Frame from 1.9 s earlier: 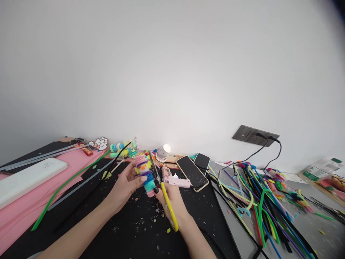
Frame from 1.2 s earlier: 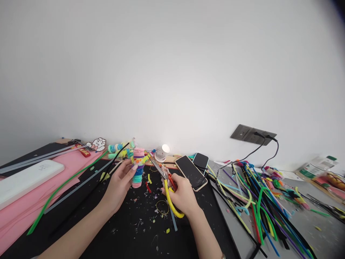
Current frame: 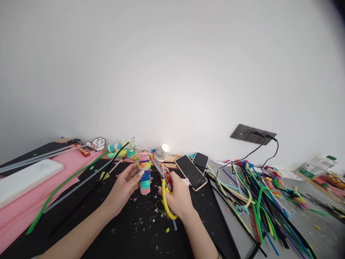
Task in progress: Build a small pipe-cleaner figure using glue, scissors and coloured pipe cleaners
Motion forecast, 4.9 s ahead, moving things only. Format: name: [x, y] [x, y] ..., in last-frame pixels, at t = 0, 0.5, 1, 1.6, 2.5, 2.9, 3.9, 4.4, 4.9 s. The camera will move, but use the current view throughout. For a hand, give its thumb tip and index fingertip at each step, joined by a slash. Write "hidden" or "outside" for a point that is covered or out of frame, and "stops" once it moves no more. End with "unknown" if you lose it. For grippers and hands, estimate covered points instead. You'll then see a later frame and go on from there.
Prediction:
left hand: [144, 170]/[145, 164] [145, 171]/[145, 163] [145, 170]/[144, 163] [144, 170]/[144, 163] [140, 167]/[144, 161] [137, 166]/[142, 162] [135, 164]/[139, 158] stops
right hand: [162, 187]/[168, 185] [160, 188]/[167, 186] [159, 188]/[168, 188] [164, 183]/[170, 182] [162, 185]/[168, 180] [161, 187]/[167, 179] stops

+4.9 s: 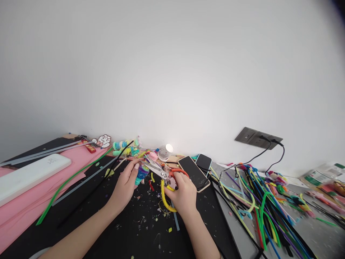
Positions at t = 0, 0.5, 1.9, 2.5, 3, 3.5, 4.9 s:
multicoloured pipe-cleaner figure: [143, 168] [144, 169] [148, 173] [148, 174] [148, 172] [146, 173] [146, 170]
scissors with yellow and red handles: [164, 177] [164, 177] [168, 175] [167, 175] [174, 174] [165, 177] [175, 172]
left hand: [138, 163]/[142, 157] [138, 164]/[142, 157] [145, 166]/[147, 159] stops
right hand: [169, 183]/[170, 177] [170, 184]/[171, 177] [171, 180]/[173, 174] [172, 180]/[173, 176] [174, 181]/[176, 174] [168, 184]/[170, 176] [176, 181]/[177, 173]

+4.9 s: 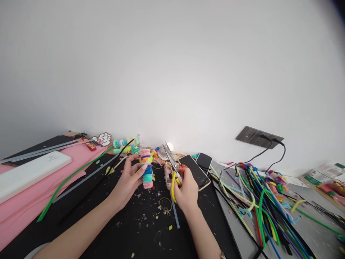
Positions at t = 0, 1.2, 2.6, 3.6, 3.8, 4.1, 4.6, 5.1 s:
multicoloured pipe-cleaner figure: [147, 168] [144, 169] [141, 169] [145, 170] [147, 170] [146, 168] [139, 166] [136, 165]
scissors with yellow and red handles: [175, 170] [163, 181] [161, 182] [168, 175] [167, 177] [167, 177] [167, 176] [160, 182]
left hand: [146, 164]/[141, 158] [153, 175]/[138, 159] [151, 175]/[135, 161] [152, 174]/[138, 159] [153, 174]/[144, 156] [151, 172]/[142, 154] [147, 169]/[138, 160] [145, 167]/[135, 161]
right hand: [177, 179]/[178, 172] [167, 189]/[170, 190] [166, 193]/[171, 193] [167, 185]/[169, 179] [167, 185]/[168, 179] [168, 184]/[170, 183] [165, 186]/[169, 183] [163, 191]/[164, 187]

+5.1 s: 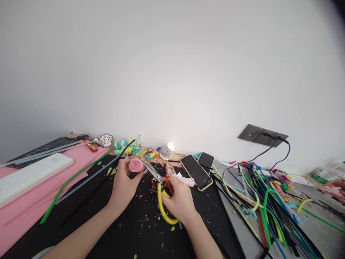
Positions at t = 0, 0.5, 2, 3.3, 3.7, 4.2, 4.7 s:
scissors with yellow and red handles: [161, 183] [162, 182] [167, 177] [163, 179] stops
left hand: [146, 168]/[136, 162] [145, 168]/[136, 163] [149, 168]/[145, 160] stops
right hand: [164, 192]/[165, 187] [165, 190]/[167, 189] [169, 185]/[170, 178] [167, 186]/[168, 184] [167, 185]/[169, 185] [169, 184]/[171, 186] [167, 185]/[170, 180]

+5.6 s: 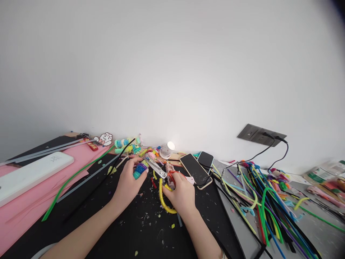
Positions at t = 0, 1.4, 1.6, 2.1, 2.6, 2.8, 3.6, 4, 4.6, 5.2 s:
multicoloured pipe-cleaner figure: [142, 167] [142, 166] [142, 166] [142, 166] [143, 165] [143, 165] [136, 159] [146, 162] [152, 167] [148, 164]
scissors with yellow and red handles: [163, 177] [163, 177] [163, 177] [163, 177] [163, 177] [165, 175] [148, 181] [149, 186] stops
left hand: [146, 168]/[143, 161] [146, 167]/[144, 160] [146, 168]/[143, 160] [146, 168]/[142, 160] [146, 168]/[142, 160] [146, 168]/[143, 160] [133, 158]/[131, 152] [148, 163]/[147, 155] [155, 171]/[154, 161] [152, 168]/[150, 160]
right hand: [167, 184]/[170, 181] [167, 183]/[169, 178] [166, 184]/[170, 180] [166, 183]/[169, 179] [167, 184]/[169, 179] [169, 182]/[171, 179] [155, 188]/[153, 178] [172, 174]/[173, 186] [180, 167]/[178, 176] [172, 180]/[180, 178]

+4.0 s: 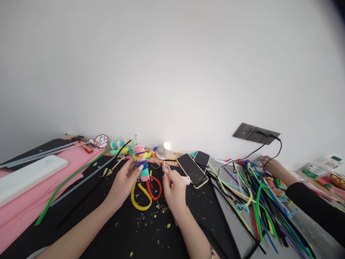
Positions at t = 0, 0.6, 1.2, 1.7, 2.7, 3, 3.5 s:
multicoloured pipe-cleaner figure: [142, 163] [148, 167] [144, 165] [137, 161] [132, 158] [136, 159] [142, 164]
scissors with yellow and red handles: [144, 186] [144, 186] [144, 186] [144, 186] [133, 189] stops
left hand: [143, 164]/[142, 156] [150, 171]/[150, 162] [147, 168]/[146, 160] [141, 164]/[139, 157] [137, 161]/[134, 156] [140, 163]/[138, 156] [145, 166]/[143, 158]
right hand: [168, 174]/[169, 186] [175, 167]/[174, 175] [168, 180]/[175, 178] [170, 174]/[169, 175] [147, 190]/[139, 188] [163, 176]/[162, 173] [174, 168]/[174, 169]

